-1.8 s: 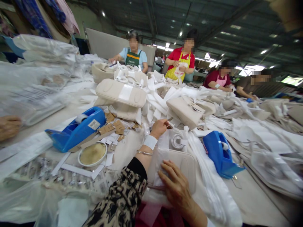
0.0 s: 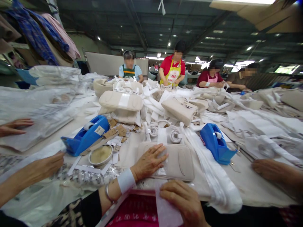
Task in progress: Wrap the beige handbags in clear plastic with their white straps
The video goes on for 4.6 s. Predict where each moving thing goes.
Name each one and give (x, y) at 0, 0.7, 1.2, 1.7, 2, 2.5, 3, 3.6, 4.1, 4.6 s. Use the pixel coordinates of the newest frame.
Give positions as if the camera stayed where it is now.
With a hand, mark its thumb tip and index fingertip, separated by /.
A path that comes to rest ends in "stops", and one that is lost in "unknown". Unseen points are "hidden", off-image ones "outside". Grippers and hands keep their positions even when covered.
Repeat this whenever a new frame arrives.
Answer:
translucent plastic strip: (163, 177) (161, 148) (162, 144) (164, 150) (163, 147) (165, 146) (164, 148) (163, 155) (163, 151) (162, 149)
left hand: (163, 165)/(169, 156) (158, 157)/(161, 143) (159, 161)/(166, 148) (159, 158)/(166, 149) (160, 158)/(167, 149) (161, 158)/(168, 148) (160, 158)/(167, 149) (161, 160)/(166, 149) stops
right hand: (169, 197)/(160, 197) (164, 140)/(162, 144) (165, 139)/(163, 141) (232, 135)/(229, 135) (225, 136)/(226, 138) (243, 148)/(246, 148) (228, 156)/(227, 159) (162, 139)/(162, 142) (160, 140)/(159, 135) (168, 120)/(168, 120)

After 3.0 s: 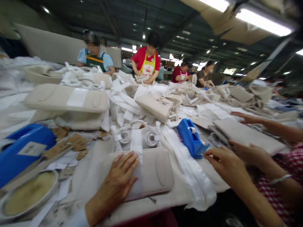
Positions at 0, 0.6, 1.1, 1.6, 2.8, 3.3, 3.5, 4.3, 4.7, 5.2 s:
translucent plastic strip: (137, 161) (136, 172) (136, 166) (135, 163) (137, 161) (136, 162) (135, 163) (136, 171) (136, 169) (133, 169)
left hand: (133, 176)/(141, 162) (134, 179)/(139, 163) (135, 179)/(141, 163) (133, 181)/(140, 163) (134, 176)/(141, 162) (133, 178)/(140, 163) (135, 180)/(140, 165) (134, 180)/(140, 164) (134, 180)/(141, 163) (119, 170)/(124, 158)
right hand: (204, 157)/(203, 159) (135, 149)/(135, 152) (133, 149)/(132, 143) (141, 124)/(141, 124) (214, 145)/(210, 144) (209, 158)/(211, 160) (184, 155)/(185, 157) (135, 147)/(138, 151) (136, 145)/(134, 143) (162, 142)/(167, 136)

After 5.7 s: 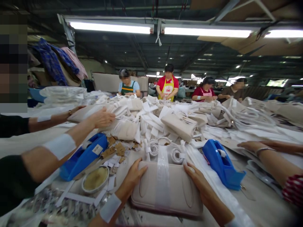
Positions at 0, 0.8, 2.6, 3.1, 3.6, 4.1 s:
beige handbag: (166, 187) (170, 207) hidden (165, 176) (176, 201) (187, 191)
translucent plastic strip: (163, 177) (164, 193) hidden (162, 166) (166, 156) (177, 154)
white foam strip: hidden hidden hidden (156, 112) (213, 170) (215, 206)
left hand: (146, 165)/(143, 158) (192, 169)/(207, 167) unknown
right hand: (185, 163)/(183, 161) (199, 208)/(194, 191) (154, 127)/(152, 129) (157, 117)/(156, 117) (207, 165)/(213, 171) (204, 185)/(203, 181)

